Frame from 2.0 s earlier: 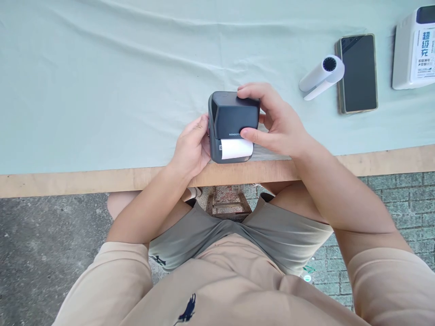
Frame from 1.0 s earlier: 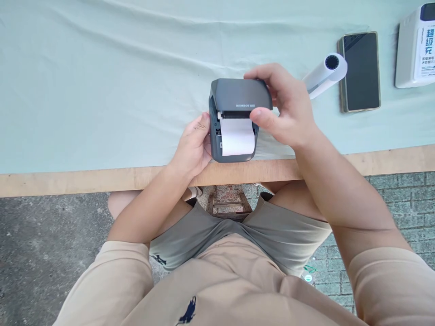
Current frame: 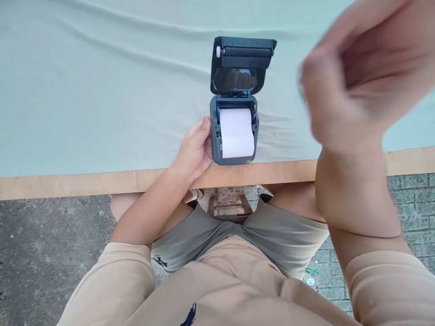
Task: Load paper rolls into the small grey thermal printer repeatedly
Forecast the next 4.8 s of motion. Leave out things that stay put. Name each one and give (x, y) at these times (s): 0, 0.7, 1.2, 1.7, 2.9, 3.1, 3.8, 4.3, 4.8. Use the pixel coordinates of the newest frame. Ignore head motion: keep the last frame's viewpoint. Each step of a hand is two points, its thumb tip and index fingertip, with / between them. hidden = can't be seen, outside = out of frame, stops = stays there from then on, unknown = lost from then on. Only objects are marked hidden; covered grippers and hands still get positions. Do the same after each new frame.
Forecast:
white paper roll with narrow core: (236, 126) (238, 127) (312, 65) (292, 82) (283, 85) (280, 86) (277, 89) stops
right hand: (271, 66)/(272, 85) (240, 127)/(241, 122) (304, 84)/(292, 72) (278, 82)/(280, 77) (266, 96)/(275, 76) (267, 99)/(272, 75) (268, 101)/(278, 61) (276, 102)/(279, 69) (315, 71)/(321, 50)

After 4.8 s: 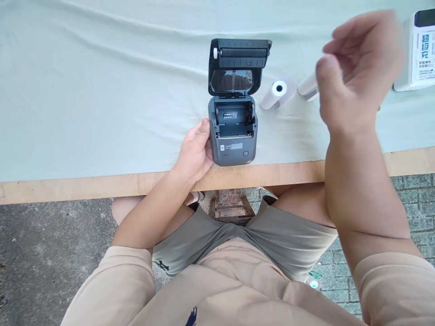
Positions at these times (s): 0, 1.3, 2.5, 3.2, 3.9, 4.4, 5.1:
white paper roll with wide black core: (309, 88) (353, 31) (324, 56) (260, 111) (244, 120) (238, 122) (232, 129)
right hand: (315, 74)/(321, 54) (336, 44)/(367, 5) (333, 47)/(329, 44) (242, 125)/(253, 104) (247, 123)/(232, 115) (237, 120)/(235, 123) (235, 145)/(240, 150)

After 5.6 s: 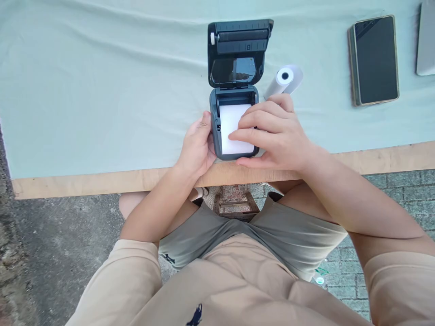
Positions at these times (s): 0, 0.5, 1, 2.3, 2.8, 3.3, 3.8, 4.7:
white paper roll with wide black core: (235, 122) (236, 120) (235, 120) (242, 129) (239, 137) (239, 146) stops
left hand: (206, 102)/(224, 110) (208, 102)/(224, 114) (206, 106)/(224, 111) (238, 130)/(233, 117) (233, 122)/(228, 118) (229, 113)/(229, 115) (226, 117)/(230, 117) (210, 110)/(226, 113)
right hand: (233, 164)/(233, 137) (234, 154)/(241, 147) (231, 160)/(226, 147) (291, 69)/(266, 59) (255, 120)/(246, 111) (254, 114)/(241, 107) (248, 115)/(235, 85) (247, 115)/(237, 88)

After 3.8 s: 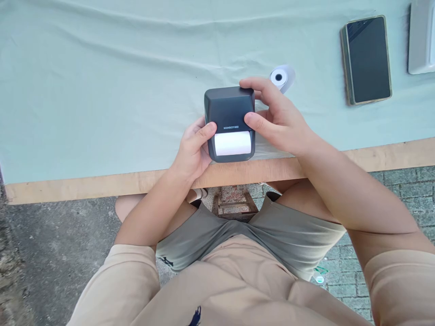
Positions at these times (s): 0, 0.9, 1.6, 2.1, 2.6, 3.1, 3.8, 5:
left hand: (219, 119)/(225, 119) (205, 112)/(221, 115) (205, 109)/(219, 116) (206, 109)/(219, 119) (204, 110)/(217, 119) (209, 106)/(220, 119) (208, 110)/(219, 120) (205, 112)/(221, 117)
right hand: (242, 117)/(229, 87) (241, 116)/(231, 90) (239, 137)/(231, 83) (231, 141)/(230, 90) (231, 149)/(229, 91) (231, 149)/(228, 93) (231, 148)/(227, 92) (237, 102)/(241, 88)

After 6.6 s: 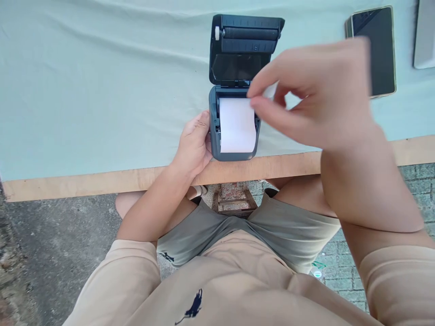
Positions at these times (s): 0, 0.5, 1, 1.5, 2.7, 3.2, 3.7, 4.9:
white paper roll with wide black core: (237, 119) (238, 120) (241, 115) hidden (350, 38) (370, 25) (334, 50) (320, 67)
right hand: (249, 101)/(247, 100) (239, 121)/(247, 118) (240, 117)/(248, 112) unknown

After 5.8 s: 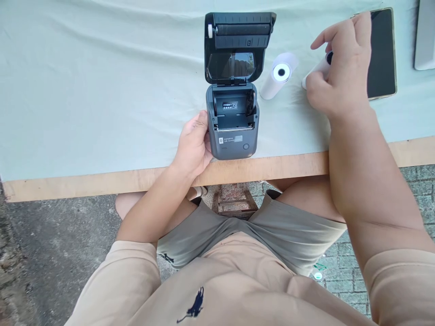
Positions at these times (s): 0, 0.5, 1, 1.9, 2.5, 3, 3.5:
white paper roll with narrow core: (277, 79) (277, 79) (277, 79) (311, 42) (237, 112) (234, 113) (232, 121)
right hand: (313, 83)/(307, 50) (304, 82)/(324, 25) (281, 83)/(264, 70) (293, 75)/(287, 27) (249, 110)/(226, 110) (247, 110)/(234, 122) (232, 134)/(242, 143)

